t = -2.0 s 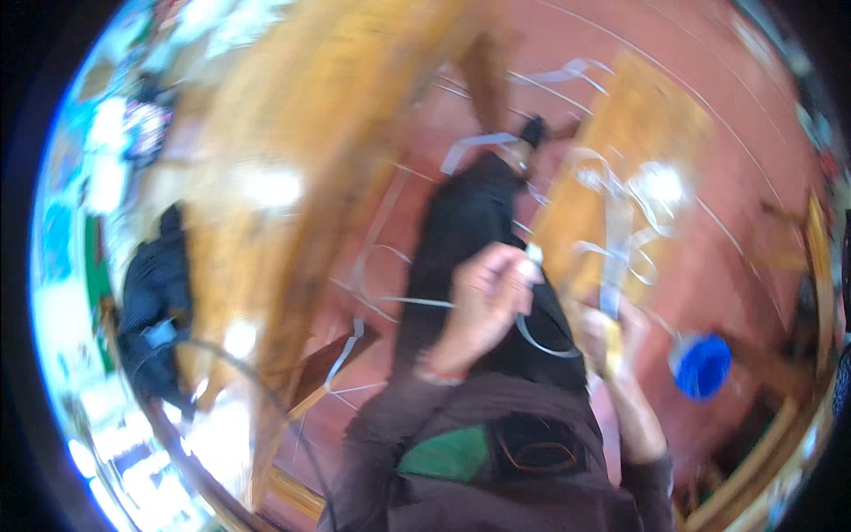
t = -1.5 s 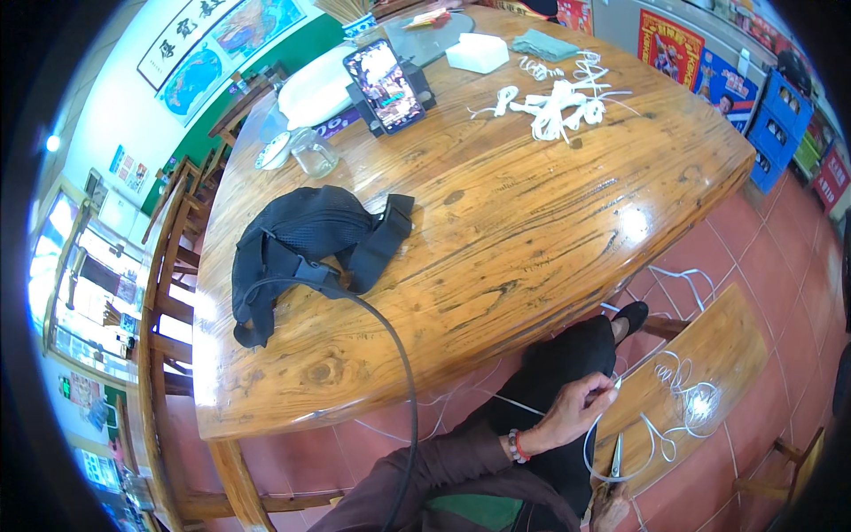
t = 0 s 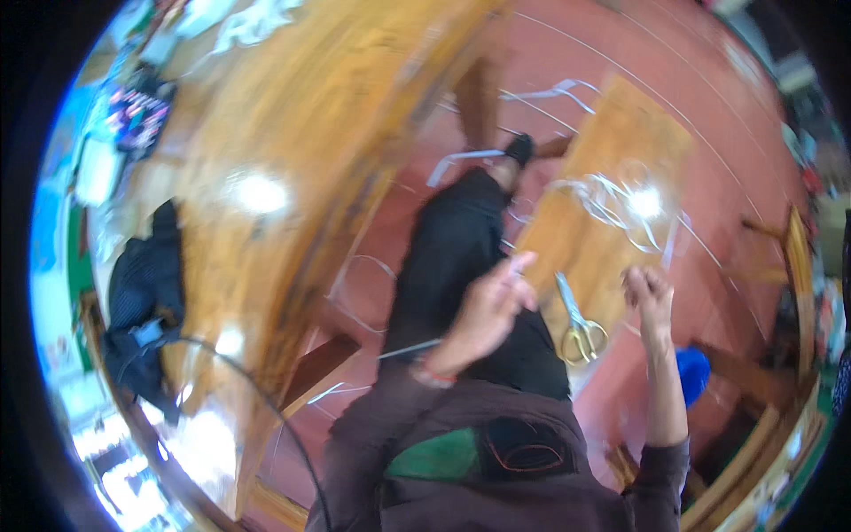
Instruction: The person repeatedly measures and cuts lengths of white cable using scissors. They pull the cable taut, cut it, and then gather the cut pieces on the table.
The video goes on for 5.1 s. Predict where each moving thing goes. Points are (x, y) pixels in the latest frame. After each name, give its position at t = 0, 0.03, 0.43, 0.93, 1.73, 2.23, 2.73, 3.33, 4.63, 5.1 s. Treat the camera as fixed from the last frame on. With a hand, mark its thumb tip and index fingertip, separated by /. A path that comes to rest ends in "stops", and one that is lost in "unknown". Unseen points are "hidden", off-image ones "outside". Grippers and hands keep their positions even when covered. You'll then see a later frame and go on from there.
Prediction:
long flat white cable: (516, 271) (534, 276) (565, 275) (481, 279) (469, 262) (456, 264) (440, 293) (456, 271) (442, 298) (444, 256)
left hand: (527, 288)/(533, 259) (531, 293)/(534, 258) (537, 308)/(539, 300) (436, 315)/(437, 317) (431, 299)/(446, 309) (411, 317)/(417, 330) (426, 315)/(431, 325) (421, 310)/(430, 322) (431, 308)/(439, 319) (405, 317)/(415, 331)
right hand: (638, 277)/(634, 279) (612, 276)/(608, 279) (596, 240)/(599, 248) (689, 145)/(686, 149) (508, 211)/(506, 237) (574, 147)/(552, 167) (443, 287)/(439, 294) (496, 237)/(491, 249) (448, 293)/(446, 294) (610, 119)/(598, 124)

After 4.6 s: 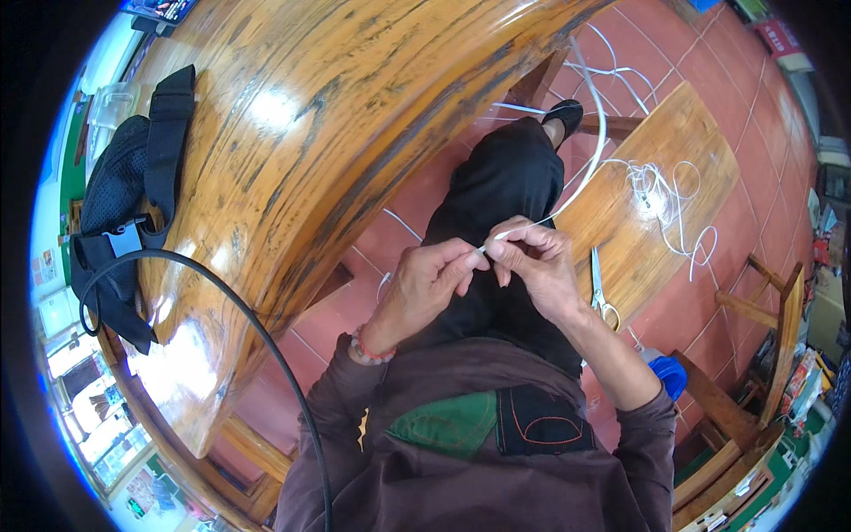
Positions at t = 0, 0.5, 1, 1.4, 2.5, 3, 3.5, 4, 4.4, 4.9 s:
long flat white cable: (487, 246) (495, 199) (531, 204) (533, 193) (582, 183) (611, 154) (580, 159) (572, 206) (568, 187) (567, 196)
left hand: (472, 255)/(476, 268) (438, 259)/(444, 277) (472, 257)/(477, 275) (404, 272)/(408, 286) (551, 200)/(559, 188) (376, 192)/(375, 192) (347, 219)/(348, 219) (469, 204)/(474, 185) (446, 223)/(447, 235) (443, 231)/(440, 245)
right hand: (497, 241)/(493, 242) (683, 112)/(670, 112) (607, 143)/(598, 153) (679, 103)/(672, 107) (618, 170)/(599, 171) (697, 158)/(685, 152) (701, 159)/(688, 150) (612, 185)/(599, 183) (653, 170)/(642, 166) (688, 175)/(676, 169)

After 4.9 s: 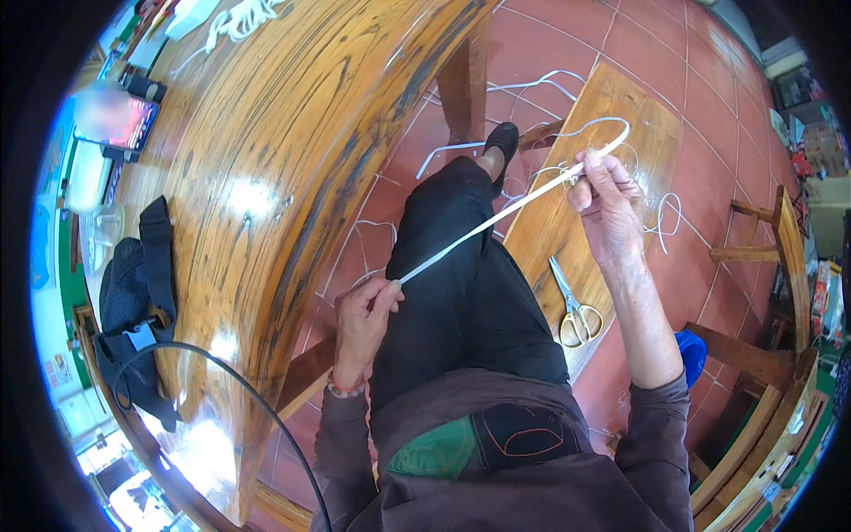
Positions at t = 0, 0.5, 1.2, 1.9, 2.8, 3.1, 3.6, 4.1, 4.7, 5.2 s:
gold-handled scissors: (573, 307) (573, 307) (573, 307) (573, 307) (573, 307) (573, 307) (573, 307) (573, 306) (576, 300) (521, 295)
long flat white cable: (485, 223) (511, 253) (512, 225) (530, 199) (497, 227) (482, 225) (471, 227) (469, 227) (468, 239) (474, 245)
left hand: (394, 284)/(397, 297) (402, 293)/(404, 296) (353, 308)/(355, 309) (383, 296)/(385, 290) (484, 231)/(499, 227) (470, 227)/(482, 225) (460, 228)/(471, 231) (474, 238)/(477, 229) (465, 242)/(476, 238) (473, 251)/(476, 251)
right hand: (595, 159)/(582, 158) (581, 172)/(572, 170) (639, 161)/(630, 157) (632, 169)/(627, 164) (551, 230)/(547, 231) (536, 239)/(527, 247) (525, 248)/(508, 261) (584, 318)/(592, 303) (576, 327)/(580, 299) (503, 323)/(514, 283)

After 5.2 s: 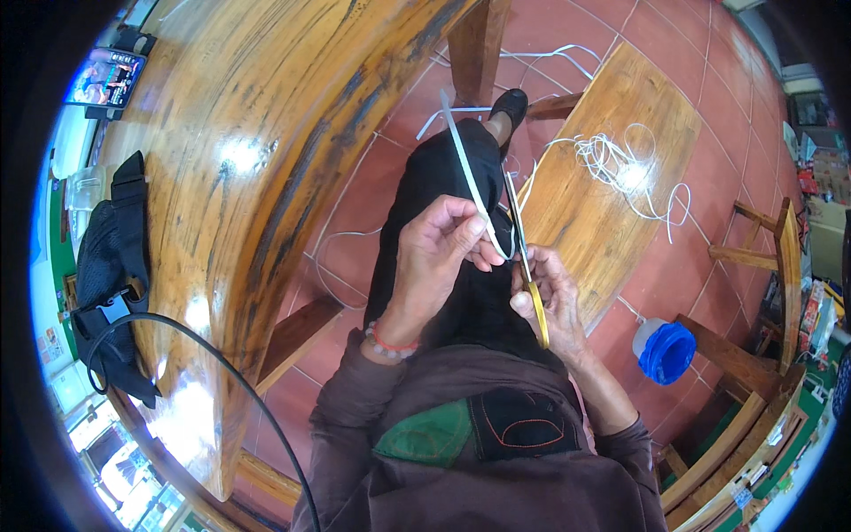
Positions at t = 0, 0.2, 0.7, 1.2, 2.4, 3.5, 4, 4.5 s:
gold-handled scissors: (528, 273) (516, 288) (511, 291) (512, 292) (514, 290) (509, 298) stops
long flat white cable: (481, 213) (481, 211) (487, 210) (488, 212) (488, 209) (464, 187) (459, 194) (462, 194)
left hand: (480, 220)/(483, 220) (480, 220)/(483, 220) (487, 222)/(486, 222) (484, 221)/(486, 221) (482, 216)/(486, 218) (461, 180)/(466, 184) stops
right hand: (506, 301)/(519, 258) (502, 322)/(506, 277) (501, 331)/(501, 280) (492, 325)/(498, 281) (490, 322)/(501, 290) (487, 331)/(500, 304) (483, 329)/(495, 307) (483, 322)/(497, 301)

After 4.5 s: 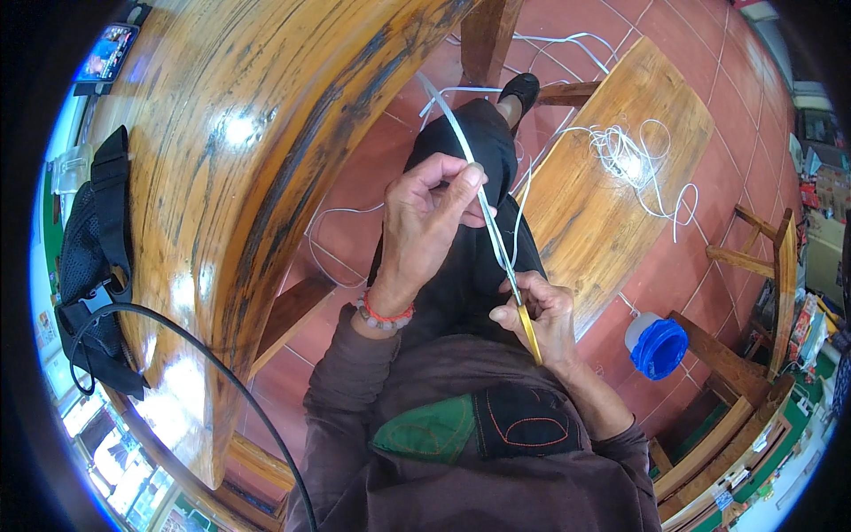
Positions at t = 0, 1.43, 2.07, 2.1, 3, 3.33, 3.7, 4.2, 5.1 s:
left hand: (476, 171)/(480, 175) (477, 174)/(475, 182) (468, 163)/(470, 166) (466, 160)/(467, 163) (478, 177)/(478, 183) (468, 165)/(469, 165) (475, 174)/(473, 178) stops

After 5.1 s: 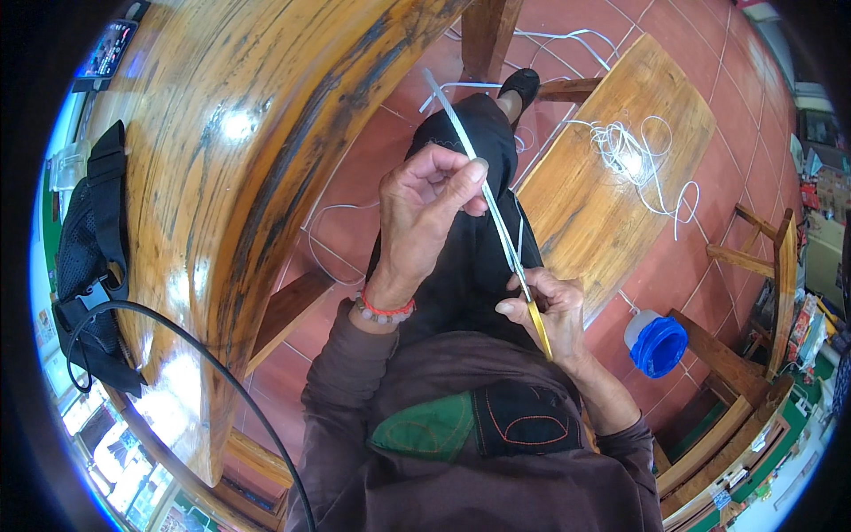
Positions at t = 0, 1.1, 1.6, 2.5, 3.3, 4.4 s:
left hand: (479, 169)/(478, 174) (472, 166)/(475, 167) (470, 154)/(470, 162) (475, 165)/(477, 168) stops

